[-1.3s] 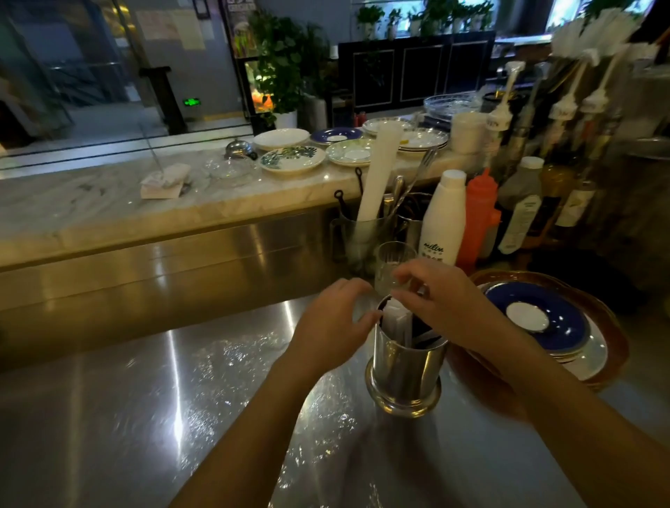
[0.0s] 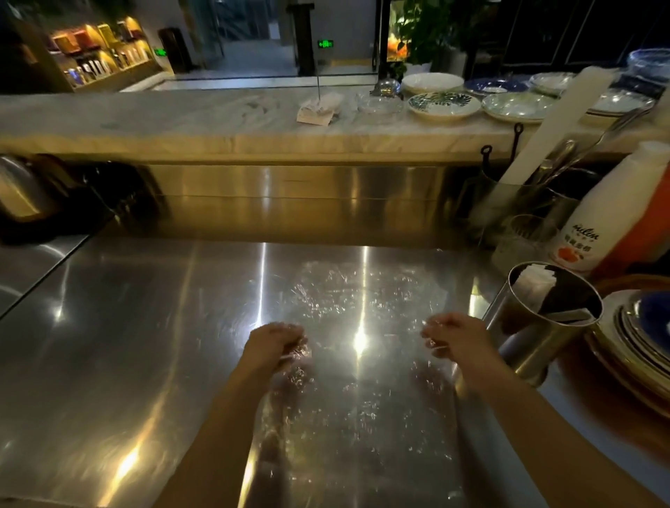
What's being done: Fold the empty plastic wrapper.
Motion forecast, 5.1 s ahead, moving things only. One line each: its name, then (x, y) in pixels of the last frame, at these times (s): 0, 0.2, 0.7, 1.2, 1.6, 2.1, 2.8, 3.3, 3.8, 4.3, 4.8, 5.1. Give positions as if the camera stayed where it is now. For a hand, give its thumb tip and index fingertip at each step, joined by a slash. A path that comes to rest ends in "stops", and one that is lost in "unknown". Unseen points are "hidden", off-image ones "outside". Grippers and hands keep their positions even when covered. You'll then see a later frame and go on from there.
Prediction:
clear plastic wrapper: (366, 372) (362, 346) (365, 237) (383, 239) (392, 277) (388, 290) (389, 229) (426, 222) (415, 247) (402, 236) (389, 277) (387, 281)
left hand: (302, 330)/(302, 335) (299, 311)/(300, 308) (279, 248)/(280, 246) (298, 235)/(294, 198) (299, 231)/(297, 220) (313, 214)/(312, 213) (287, 185)/(313, 184) (370, 239)/(374, 236) (346, 233)/(345, 214) (354, 261)/(351, 206) (342, 230)/(345, 231) (328, 242)/(335, 250)
right hand: (424, 329)/(424, 322) (423, 318)/(420, 314) (449, 249)/(447, 242) (496, 230)/(491, 208) (506, 228)/(504, 221) (489, 239)/(492, 228) (464, 229)/(462, 217) (491, 224)/(485, 213) (485, 225)/(489, 192) (454, 256)/(450, 211) (440, 245)/(441, 241) (429, 238)/(431, 237)

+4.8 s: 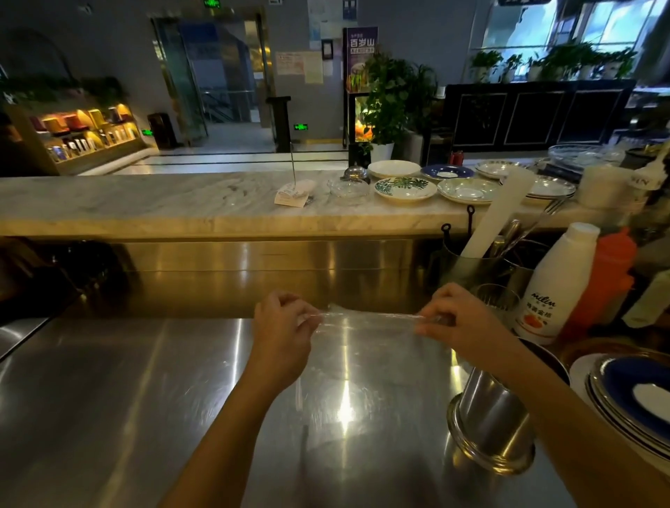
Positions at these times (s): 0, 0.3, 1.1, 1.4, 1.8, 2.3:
clear plastic wrapper: (366, 361) (365, 366) (361, 439) (343, 440) (344, 398) (358, 412)
left hand: (319, 312)/(322, 313) (306, 324)/(312, 333) (327, 377)/(311, 354) (345, 386)/(348, 388) (329, 369)/(327, 369) (344, 392)/(341, 387)
right hand: (413, 324)/(414, 320) (402, 317)/(404, 316) (357, 375)/(354, 363) (328, 356)/(329, 345) (354, 365)/(363, 338) (371, 378)/(371, 375)

